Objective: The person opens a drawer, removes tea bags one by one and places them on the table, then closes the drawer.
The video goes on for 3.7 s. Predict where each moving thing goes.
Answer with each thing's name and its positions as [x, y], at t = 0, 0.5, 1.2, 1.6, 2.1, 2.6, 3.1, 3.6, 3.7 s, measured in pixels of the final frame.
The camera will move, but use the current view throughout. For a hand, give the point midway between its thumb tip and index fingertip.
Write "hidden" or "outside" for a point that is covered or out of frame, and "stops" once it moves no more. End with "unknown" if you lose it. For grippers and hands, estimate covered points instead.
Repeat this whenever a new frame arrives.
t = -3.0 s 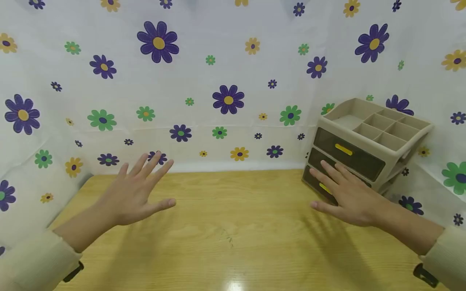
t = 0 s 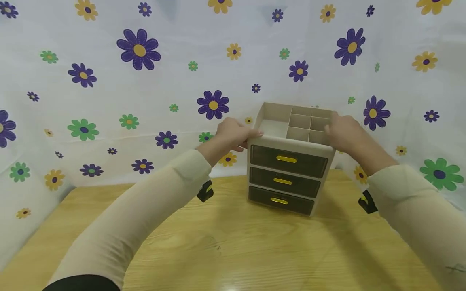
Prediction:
beige three-drawer organizer: [290, 158] [244, 158] [218, 153] stops
translucent drawer with yellow handle: [287, 162] [287, 162] [287, 162] [287, 162] [287, 162] [287, 162] [220, 154] stops
left hand: [248, 136] [203, 143] [178, 139] [180, 138] [174, 131] stops
right hand: [317, 121] [267, 117] [241, 112] [240, 110] [241, 119] [222, 153] [216, 155] stops

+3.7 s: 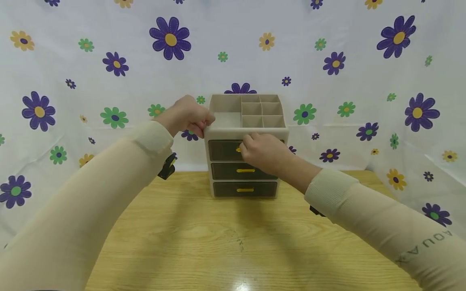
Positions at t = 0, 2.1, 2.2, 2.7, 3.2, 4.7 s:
translucent drawer with yellow handle: [245, 150] [248, 179] stops
black tea bag packet: hidden [264, 169] [264, 169] [258, 166] hidden [313, 108]

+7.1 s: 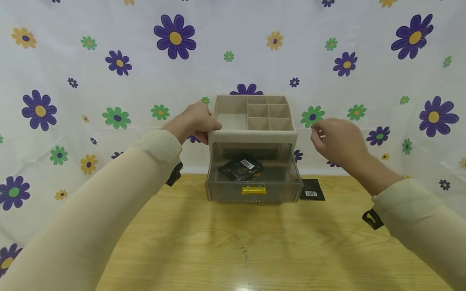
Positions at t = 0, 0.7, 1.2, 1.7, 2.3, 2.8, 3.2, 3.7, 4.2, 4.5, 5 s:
black tea bag packet: [241, 168] [241, 168] [239, 172] [242, 170] [247, 170] [252, 156] [277, 128] [320, 109] [344, 137] [341, 159] [332, 174]
right hand: [299, 134] [241, 159] [234, 173] [234, 171] [238, 170] [244, 156] [268, 131] [308, 115] [332, 140] [330, 159] [320, 173]

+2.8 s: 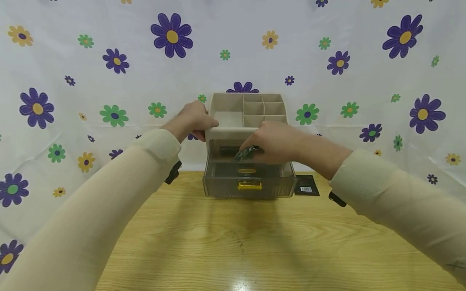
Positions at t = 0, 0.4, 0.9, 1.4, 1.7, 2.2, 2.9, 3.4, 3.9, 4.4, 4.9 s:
black tea bag packet: [248, 153] [272, 125] [313, 107] [336, 134] [334, 155] [326, 170] [331, 190] stops
right hand: [240, 153] [263, 128] [303, 113] [326, 137] [324, 156] [315, 170] [310, 179] [297, 146] [251, 179] [243, 184] [242, 173]

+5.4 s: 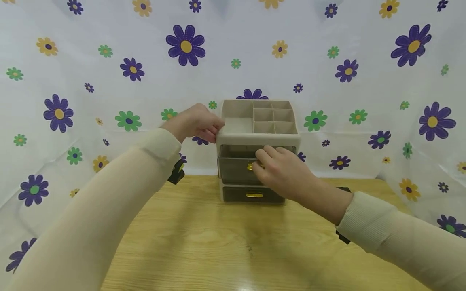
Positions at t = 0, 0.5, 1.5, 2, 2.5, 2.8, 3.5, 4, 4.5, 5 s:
translucent drawer with yellow handle: [258, 167] [258, 156] stops
translucent drawer with yellow handle: hidden [256, 176] [256, 176] [256, 176] [256, 177] [257, 180] [257, 189] [258, 197] [259, 205] [258, 205]
right hand: [250, 164] [251, 155] [249, 174] [249, 173] [251, 173] [250, 175] [247, 185] [249, 193] [253, 209] [253, 201]

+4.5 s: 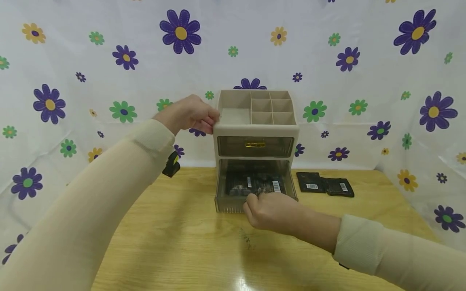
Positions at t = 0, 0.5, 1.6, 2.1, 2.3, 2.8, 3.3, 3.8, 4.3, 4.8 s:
black tea bag packet: [270, 186] hidden [262, 187] [265, 180] [273, 172] [313, 161] [317, 190] [313, 204] stops
right hand: [251, 201] [250, 193] [252, 187] [254, 178] [263, 170] [296, 162] [301, 185] [296, 195] [297, 201] [299, 181]

